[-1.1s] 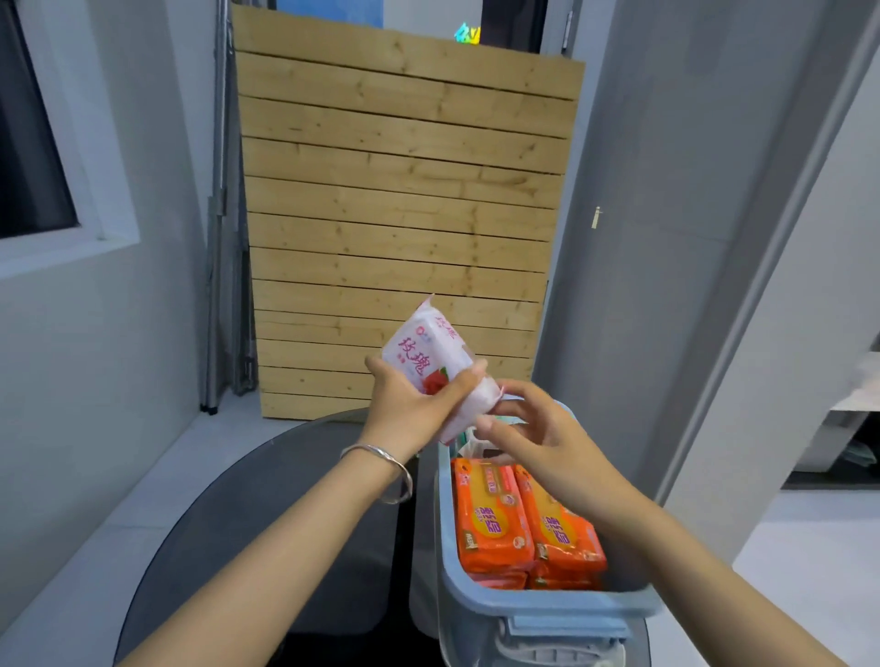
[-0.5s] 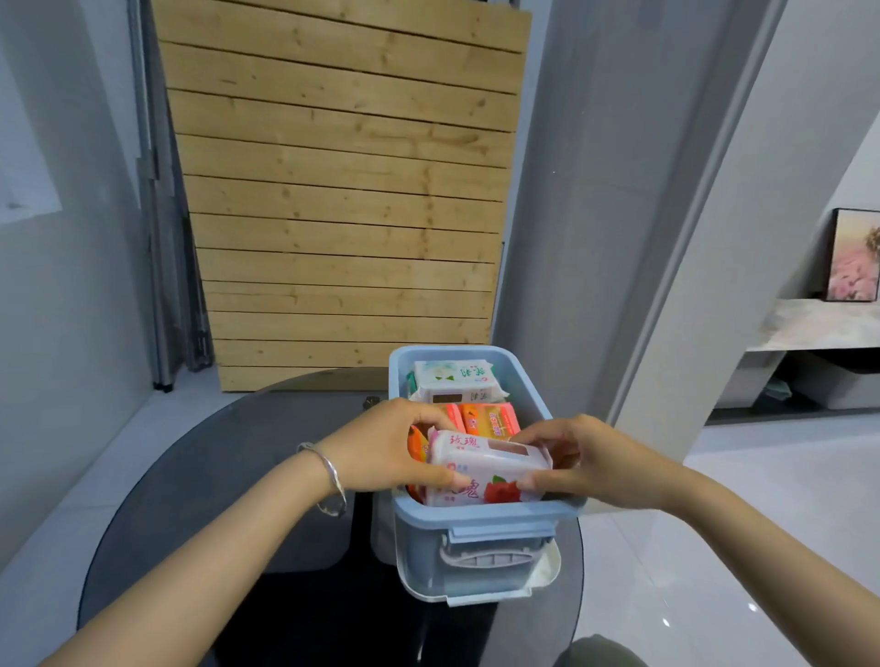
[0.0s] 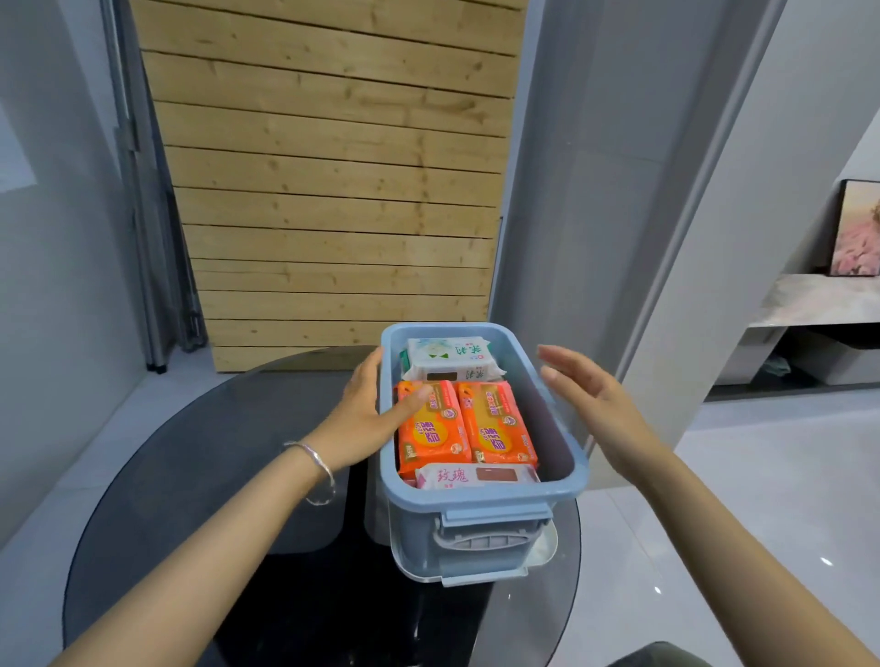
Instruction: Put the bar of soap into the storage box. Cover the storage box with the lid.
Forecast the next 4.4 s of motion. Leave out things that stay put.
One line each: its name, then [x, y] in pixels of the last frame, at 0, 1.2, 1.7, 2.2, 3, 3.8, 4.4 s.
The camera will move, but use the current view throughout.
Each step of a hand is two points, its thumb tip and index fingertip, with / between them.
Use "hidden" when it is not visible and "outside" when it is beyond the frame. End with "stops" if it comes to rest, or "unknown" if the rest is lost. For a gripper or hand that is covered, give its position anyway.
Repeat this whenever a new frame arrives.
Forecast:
blue plastic storage box: [473, 454] [319, 421] [262, 450] [260, 461] [252, 465] stops
white plastic lid with handle: [536, 550] [536, 550] [536, 550] [536, 550] [514, 496] [555, 415] [255, 191]
left hand: [430, 388]/[402, 341] [245, 340]/[281, 350] [204, 381]/[238, 380] [193, 369]/[187, 350] [478, 385]/[444, 384] [486, 367]/[489, 378] [245, 203]/[303, 212]
right hand: [539, 371]/[530, 353] [391, 371]/[376, 347] [331, 383]/[318, 372] [464, 387]/[478, 384] [577, 489]/[564, 503] [609, 393]/[606, 400] [288, 317]/[291, 225]

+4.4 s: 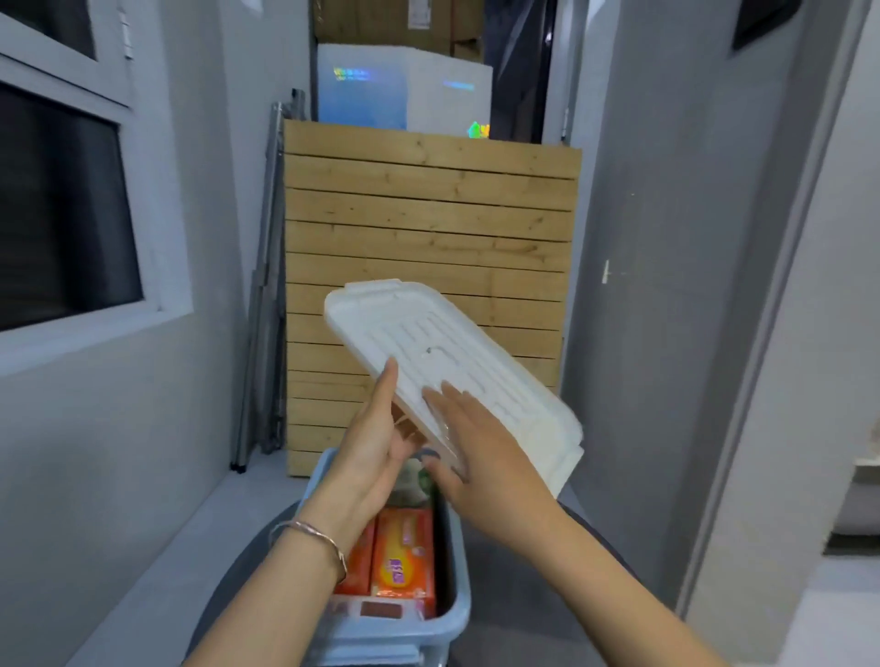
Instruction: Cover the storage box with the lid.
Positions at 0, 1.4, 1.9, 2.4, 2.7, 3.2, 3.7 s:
blue plastic storage box: [392, 571] [392, 571] [447, 624] [485, 564] [463, 550] [456, 553] [446, 557]
white plastic lid with handle: [454, 382] [374, 537] [436, 510] [465, 483] [462, 482] [453, 482] [444, 487]
left hand: [399, 361]/[431, 362] [314, 514]/[329, 526] [380, 511]/[383, 520] [424, 489]/[394, 511] [390, 458]/[371, 468] [374, 479]/[359, 475] [350, 493]/[348, 496]
right hand: [420, 447]/[426, 375] [448, 537]/[438, 507] [518, 527]/[512, 525] [536, 525]/[571, 490] [534, 522]/[578, 489] [544, 507]/[549, 473] [533, 485]/[548, 451]

